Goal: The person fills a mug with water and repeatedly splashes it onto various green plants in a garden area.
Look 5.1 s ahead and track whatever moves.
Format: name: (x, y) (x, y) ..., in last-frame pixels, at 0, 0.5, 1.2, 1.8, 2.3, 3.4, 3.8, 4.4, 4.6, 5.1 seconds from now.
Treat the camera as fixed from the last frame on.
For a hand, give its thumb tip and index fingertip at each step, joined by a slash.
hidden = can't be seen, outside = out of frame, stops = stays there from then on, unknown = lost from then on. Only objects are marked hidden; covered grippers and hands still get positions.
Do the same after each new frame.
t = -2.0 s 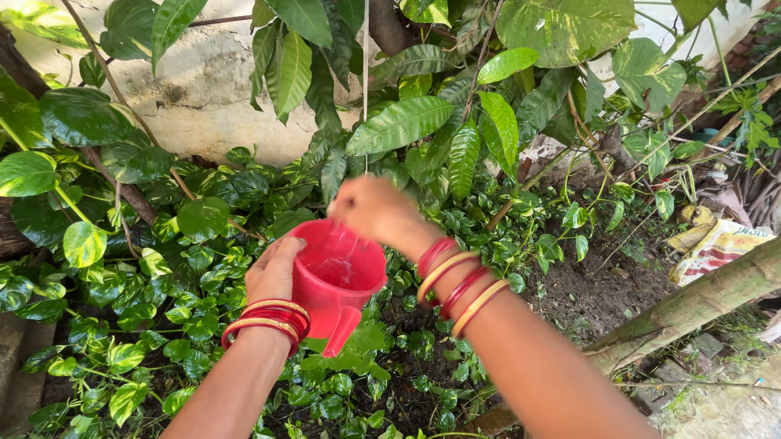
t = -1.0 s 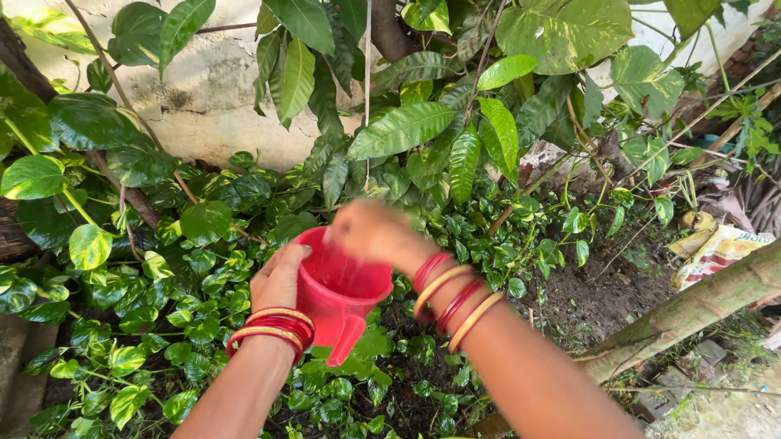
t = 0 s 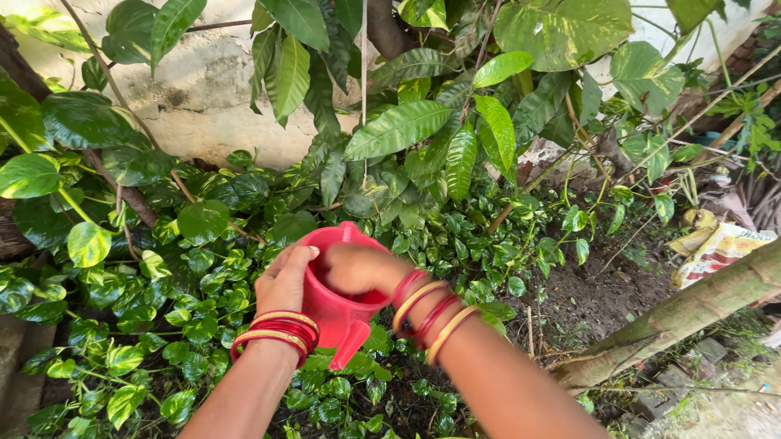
red plastic mug: (343, 287) (310, 296) (312, 286) (315, 265) (291, 273) (254, 322) (280, 305) (256, 307) (251, 314) (186, 335)
left hand: (309, 250)/(311, 247) (268, 263)/(272, 259) (268, 249)/(275, 242) (267, 235)/(278, 229) (228, 250)/(237, 242) (166, 313)/(180, 295) (208, 293)/(213, 278) (178, 305)/(174, 285) (183, 309)/(174, 288) (110, 336)/(94, 318)
right hand: (312, 266)/(307, 266) (340, 141)/(350, 149) (276, 280)/(277, 280) (290, 246)/(286, 249) (302, 115)/(314, 119) (262, 129)/(272, 110) (213, 313)/(206, 314) (211, 174)/(222, 177) (229, 320)/(216, 321) (148, 178)/(184, 186)

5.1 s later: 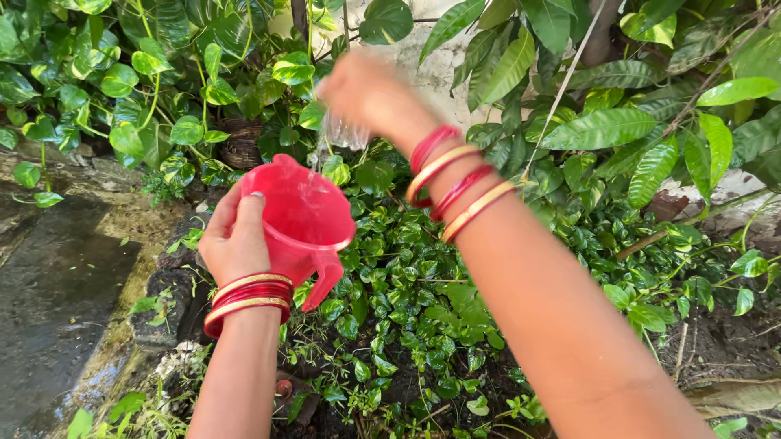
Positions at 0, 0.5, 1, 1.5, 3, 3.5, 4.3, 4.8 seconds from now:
red plastic mug: (295, 221) (296, 227) (291, 212) (304, 207) (285, 224) (295, 230) (294, 229) (287, 236)
left hand: (251, 194)/(245, 178) (256, 198)/(252, 180) (249, 186)/(252, 169) (262, 176)/(264, 159) (242, 194)/(246, 179) (256, 197)/(260, 184) (254, 198)/(259, 184) (243, 207)/(245, 194)
right hand: (319, 91)/(338, 108) (256, 239)/(254, 237) (376, 28)/(393, 3) (267, 225)/(267, 228) (393, 28)/(396, 39) (270, 236)/(275, 246) (265, 239)/(269, 239) (415, 62)/(415, 59)

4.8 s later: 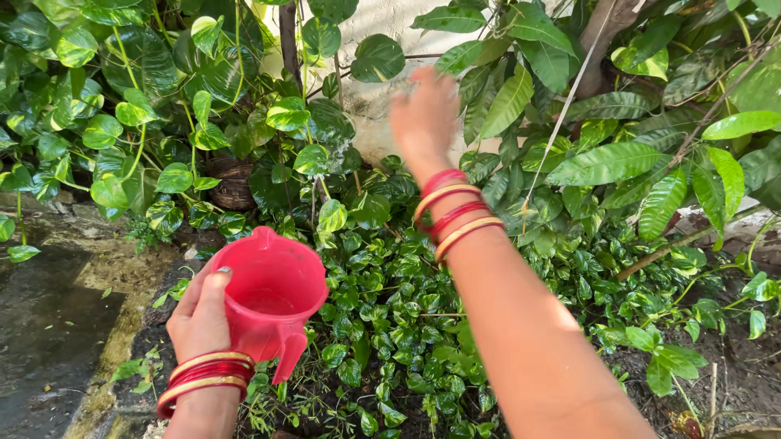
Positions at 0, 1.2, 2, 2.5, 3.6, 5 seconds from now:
red plastic mug: (269, 294) (281, 287) (308, 281) (320, 282) (337, 293) (346, 294)
left hand: (219, 273)/(218, 258) (233, 263)/(235, 250) (267, 255)/(269, 243) (278, 253)/(281, 241) (298, 260)/(301, 248) (312, 264)/(314, 251)
right hand: (371, 106)/(371, 104) (290, 209)/(289, 218) (357, 123)/(378, 115) (283, 282)/(284, 283) (303, 293)/(311, 302) (406, 181)/(416, 170)

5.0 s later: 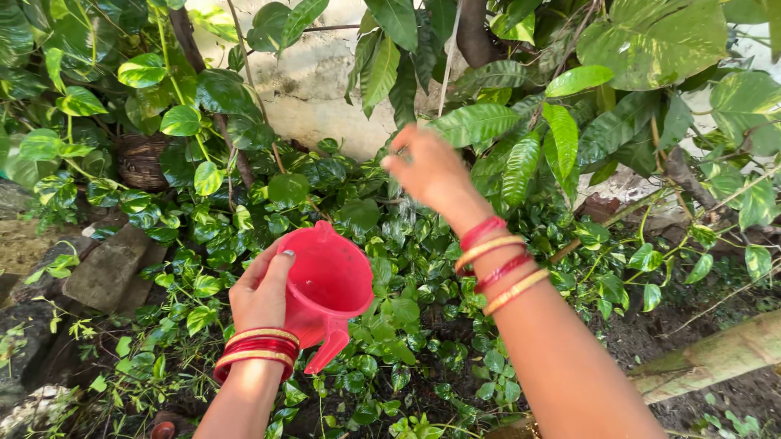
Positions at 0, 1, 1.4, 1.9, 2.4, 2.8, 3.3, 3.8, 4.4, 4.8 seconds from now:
red plastic mug: (321, 284) (320, 278) (330, 281) (323, 256) (329, 266) (295, 260) (294, 265) (294, 258) (291, 250) (308, 245)
left hand: (284, 255)/(286, 242) (283, 247)/(288, 234) (293, 250)/(296, 237) (293, 227)/(296, 216) (296, 232)/(300, 221) (267, 228)/(269, 215) (315, 238)/(308, 212) (287, 218)/(284, 198) (246, 210)/(253, 204) (277, 206)/(278, 196)
right hand: (378, 167)/(389, 156) (404, 161)/(413, 149) (294, 285)/(289, 284) (381, 140)/(385, 159) (291, 265)/(293, 271) (365, 162)/(374, 180) (343, 288)/(332, 285) (341, 273)/(337, 272) (404, 142)/(398, 151) (379, 218)/(369, 223)

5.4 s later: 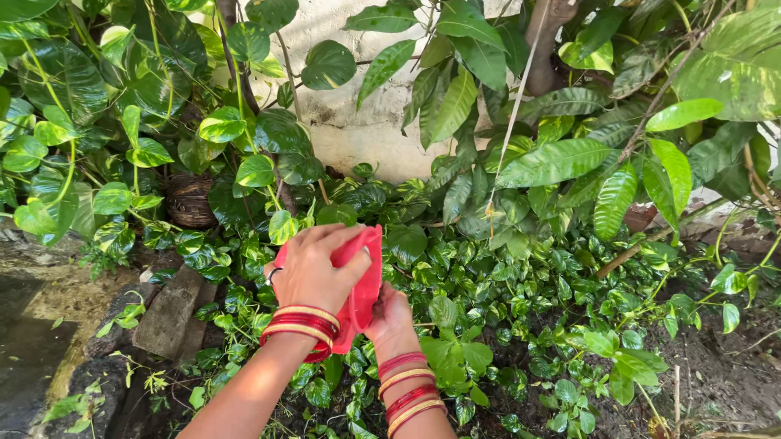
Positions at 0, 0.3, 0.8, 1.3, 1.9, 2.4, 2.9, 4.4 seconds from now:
red plastic mug: (339, 284) (341, 291) (333, 278) (339, 274) (373, 280) (370, 287) (349, 293) (327, 287)
left hand: (366, 258)/(361, 228) (374, 272)/(372, 244) (303, 237)/(304, 231) (306, 231)/(309, 225) (406, 255)/(399, 231) (376, 248)/(367, 232) (320, 251)/(319, 249) (304, 245)/(299, 240)
right hand: (383, 282)/(364, 271) (373, 290)/(353, 279) (452, 203)/(441, 208) (439, 206)/(436, 197) (405, 284)/(390, 275) (417, 287)/(411, 281) (469, 199)/(460, 188) (430, 210)/(425, 203)

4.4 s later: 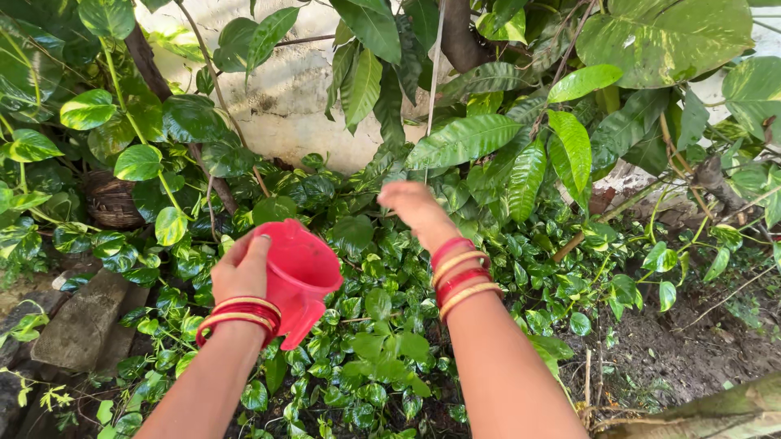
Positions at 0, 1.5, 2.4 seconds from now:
left hand: (261, 236)/(258, 232) outside unknown

